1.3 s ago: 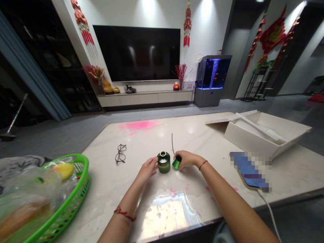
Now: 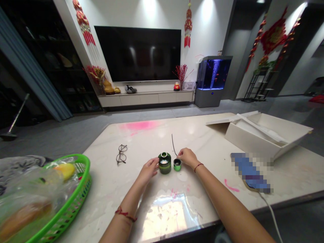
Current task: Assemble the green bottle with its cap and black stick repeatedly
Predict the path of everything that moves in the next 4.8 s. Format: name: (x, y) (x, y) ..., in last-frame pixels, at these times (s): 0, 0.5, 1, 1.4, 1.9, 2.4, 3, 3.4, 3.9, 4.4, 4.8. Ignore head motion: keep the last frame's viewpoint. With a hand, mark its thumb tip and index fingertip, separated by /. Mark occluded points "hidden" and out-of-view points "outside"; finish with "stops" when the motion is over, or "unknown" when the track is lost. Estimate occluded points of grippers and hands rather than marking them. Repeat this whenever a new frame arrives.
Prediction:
thin black stick: (174, 146) (177, 147) (176, 139) (165, 141) (165, 136) (167, 141) (170, 138) (172, 137) (178, 128) (162, 135) (159, 145)
left hand: (160, 158)/(161, 159) (160, 157)/(161, 159) (160, 157)/(161, 159) (160, 158)/(160, 159) (153, 156)/(153, 157) (154, 157)/(155, 156) (156, 157)/(156, 156) stops
right hand: (178, 158)/(179, 158) (183, 155)/(184, 156) (184, 143)/(181, 142) (180, 134)/(178, 133) (183, 127)/(181, 126) (183, 129)/(182, 128) (166, 144)/(166, 144) (168, 141)/(168, 142) (174, 133)/(176, 134) (164, 143)/(162, 143) (162, 150)/(160, 151)

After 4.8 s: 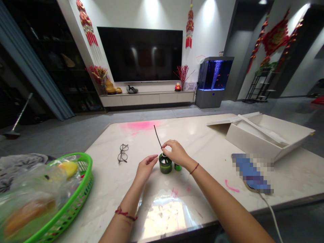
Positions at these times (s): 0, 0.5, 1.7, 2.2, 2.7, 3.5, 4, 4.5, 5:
short white stick: (173, 145) (173, 145) (173, 145) (172, 144) (173, 146) (173, 150) (170, 138) (166, 142) (164, 150)
right hand: (164, 149)/(161, 150) (163, 152)/(161, 152) (172, 148)/(169, 149) (168, 147)/(168, 150) unknown

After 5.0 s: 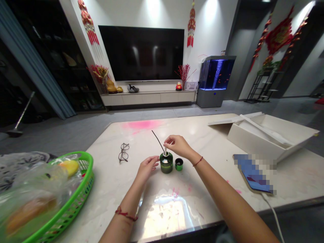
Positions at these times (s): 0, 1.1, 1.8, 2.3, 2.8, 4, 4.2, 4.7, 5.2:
green glass bottle: (167, 163) (167, 163) (167, 163) (167, 163) (167, 163) (166, 163) (166, 162) (164, 158) (162, 153)
right hand: (164, 144)/(164, 145) (166, 154)/(166, 154) (166, 154)/(166, 155) (172, 149)/(171, 151) (176, 168)/(175, 160) (166, 169)/(166, 158) (166, 168)/(165, 157) (162, 165)/(164, 151) (159, 160)/(164, 148)

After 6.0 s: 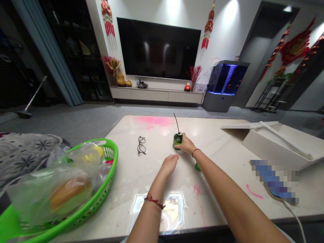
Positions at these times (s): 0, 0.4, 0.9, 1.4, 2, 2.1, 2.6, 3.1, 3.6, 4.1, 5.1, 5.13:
left hand: (177, 156)/(180, 157) (175, 155)/(176, 156) (174, 155)/(175, 156) stops
right hand: (175, 147)/(180, 137) (175, 146)/(179, 135) (178, 136)/(179, 130) (178, 136)/(178, 133) (179, 138)/(179, 132) (180, 140)/(179, 133) (175, 140)/(182, 135) (176, 143)/(181, 137) (177, 145)/(180, 137) (178, 149)/(180, 144) (183, 154)/(185, 154) (184, 154)/(186, 154)

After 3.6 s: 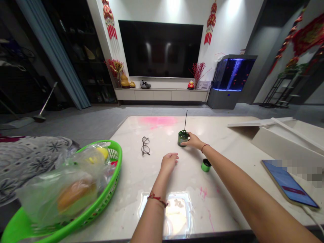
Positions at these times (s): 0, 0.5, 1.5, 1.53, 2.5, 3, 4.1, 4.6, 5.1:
green glass bottle: (183, 138) (182, 139) (183, 137) (183, 137) (181, 134) (180, 131) stops
right hand: (182, 145)/(184, 136) (183, 148)/(185, 144) (188, 154)/(190, 154) (188, 154)/(191, 154) (178, 143)/(182, 138) (177, 139)/(182, 136) (180, 145)/(186, 140) (191, 160)/(197, 153) (198, 149)/(199, 149)

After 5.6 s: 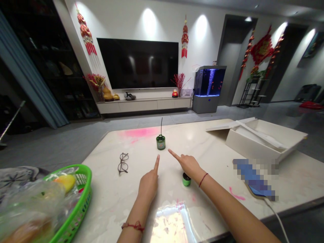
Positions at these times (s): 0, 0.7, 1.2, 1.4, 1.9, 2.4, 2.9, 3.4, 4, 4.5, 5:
green glass bottle: (161, 142) (161, 142) (161, 142) (160, 143) (161, 145) (163, 161) (164, 164) stops
thin black stick: (161, 129) (161, 129) (161, 129) (161, 129) (161, 129) (161, 129) (165, 145) (178, 144) (170, 173) (169, 179) (169, 179)
left hand: (156, 177)/(158, 158) (149, 164)/(150, 172) (154, 166)/(155, 172) (154, 167)/(155, 173) (156, 169)/(157, 174) (150, 172)/(153, 169) (152, 171)/(154, 170) (152, 170)/(154, 170) (152, 170)/(150, 167) (152, 171)/(152, 169) (152, 171)/(152, 169)
right hand: (184, 161)/(170, 150) (166, 150)/(172, 141) (157, 146)/(164, 137) (157, 145)/(163, 137) (158, 147)/(162, 138) (161, 165)/(163, 151) (163, 151)/(162, 151) (175, 142)/(177, 144) (170, 153)/(169, 153) (165, 156)/(163, 156) (165, 155)/(165, 157)

